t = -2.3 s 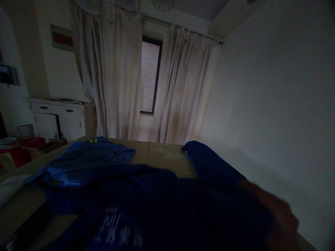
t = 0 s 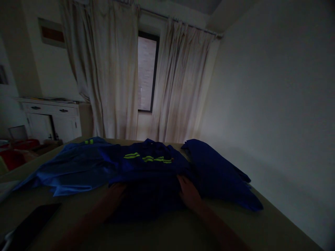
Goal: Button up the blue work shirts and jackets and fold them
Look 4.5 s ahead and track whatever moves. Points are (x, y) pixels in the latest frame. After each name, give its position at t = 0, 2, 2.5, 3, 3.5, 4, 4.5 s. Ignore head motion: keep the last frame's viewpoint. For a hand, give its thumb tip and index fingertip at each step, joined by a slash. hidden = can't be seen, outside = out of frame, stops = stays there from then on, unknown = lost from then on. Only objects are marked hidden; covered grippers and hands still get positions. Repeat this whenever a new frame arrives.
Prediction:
dark blue work shirt with neon stripes: (151, 180) (152, 189) (152, 191) (151, 193) (152, 191) (153, 191) (152, 195)
right hand: (183, 193)/(176, 177) (168, 235)/(163, 226) (178, 228)/(175, 215) (177, 201)/(173, 193) (183, 232)/(177, 223) (168, 239)/(174, 233) (163, 198)/(162, 199)

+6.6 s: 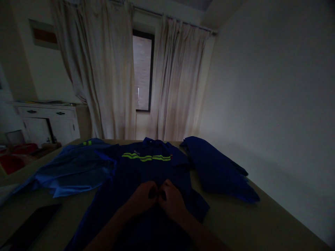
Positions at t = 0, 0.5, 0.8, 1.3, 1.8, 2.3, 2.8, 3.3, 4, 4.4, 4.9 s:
left hand: (156, 196)/(157, 194) (156, 186)/(157, 190) (156, 182)/(157, 188) (157, 181)/(158, 187) (155, 192)/(153, 192) (154, 199)/(155, 187) (156, 183)/(157, 186) (155, 180)/(155, 184) (155, 188)/(160, 184) (158, 189)/(158, 189) (153, 175)/(153, 179)
right hand: (161, 195)/(158, 195) (158, 194)/(156, 193) (158, 189)/(156, 191) (159, 192)/(157, 194) (169, 191)/(161, 186) (162, 195)/(159, 188) (159, 195)/(159, 189) (158, 192)/(157, 192) (163, 188)/(161, 184) (162, 181)/(158, 178) (158, 180)/(154, 178)

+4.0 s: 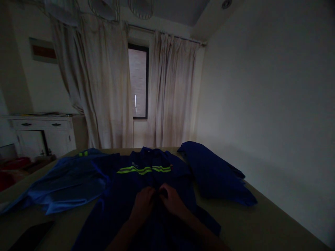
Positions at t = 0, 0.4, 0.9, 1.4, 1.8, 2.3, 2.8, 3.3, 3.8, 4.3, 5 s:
dark blue work shirt with neon stripes: (149, 202) (149, 201) (149, 199) (148, 196) (148, 194) (149, 195) (148, 194) (147, 192) (147, 189) (148, 186) (148, 182)
left hand: (153, 197)/(157, 193) (155, 198)/(156, 198) (150, 184)/(151, 187) (150, 182)/(151, 183) stops
right hand: (161, 196)/(158, 192) (159, 190)/(155, 187) (156, 188)/(152, 186) (154, 186)/(154, 186) (154, 185)/(154, 187) (154, 184)/(155, 186) (153, 183)/(154, 186) stops

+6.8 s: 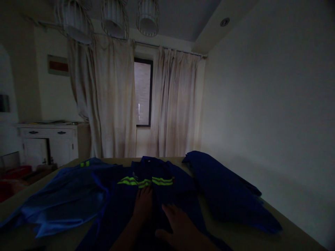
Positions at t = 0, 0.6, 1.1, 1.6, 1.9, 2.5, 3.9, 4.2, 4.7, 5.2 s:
dark blue work shirt with neon stripes: (151, 209) (153, 220) stops
left hand: (150, 200)/(155, 190) (159, 228)/(159, 212) (156, 215)/(159, 211) (157, 215)/(158, 215) (157, 215)/(158, 215) (154, 211)/(156, 214) (154, 213)/(157, 214) (154, 213)/(157, 215) (157, 211)/(160, 215) (156, 212)/(161, 215)
right hand: (157, 235)/(161, 206) (172, 206)/(169, 206) (163, 216)/(166, 214) (163, 210)/(163, 212) (160, 211)/(160, 211) (159, 211)/(158, 212) (162, 217)/(162, 214) (162, 213)/(160, 212) (163, 211)/(161, 211) (164, 209)/(162, 210)

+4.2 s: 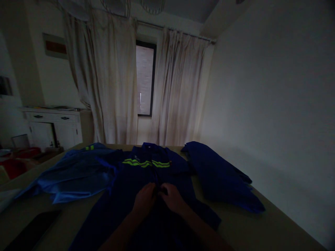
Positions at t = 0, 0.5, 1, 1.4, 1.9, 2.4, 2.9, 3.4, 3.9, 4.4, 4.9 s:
dark blue work shirt with neon stripes: (152, 197) (152, 197) (152, 197) (153, 197) (152, 197) (153, 197) (152, 197) (152, 198) (151, 199) (149, 203) (150, 203)
left hand: (153, 192)/(156, 193) (156, 191)/(158, 193) (155, 191)/(159, 194) (156, 191)/(160, 193) (155, 190)/(158, 194) (157, 190)/(158, 189) (155, 190)/(156, 187) (156, 192)/(159, 192) (157, 190)/(158, 189) (153, 190)/(154, 189) (152, 184)/(154, 185)
right hand: (160, 192)/(159, 191) (161, 191)/(160, 190) (162, 189)/(160, 189) (162, 189)/(161, 190) (162, 189)/(159, 193) (160, 193)/(159, 192) (161, 190)/(159, 191) (160, 189)/(160, 191) (167, 190)/(162, 189) (160, 187)/(157, 186) (156, 188)/(157, 186)

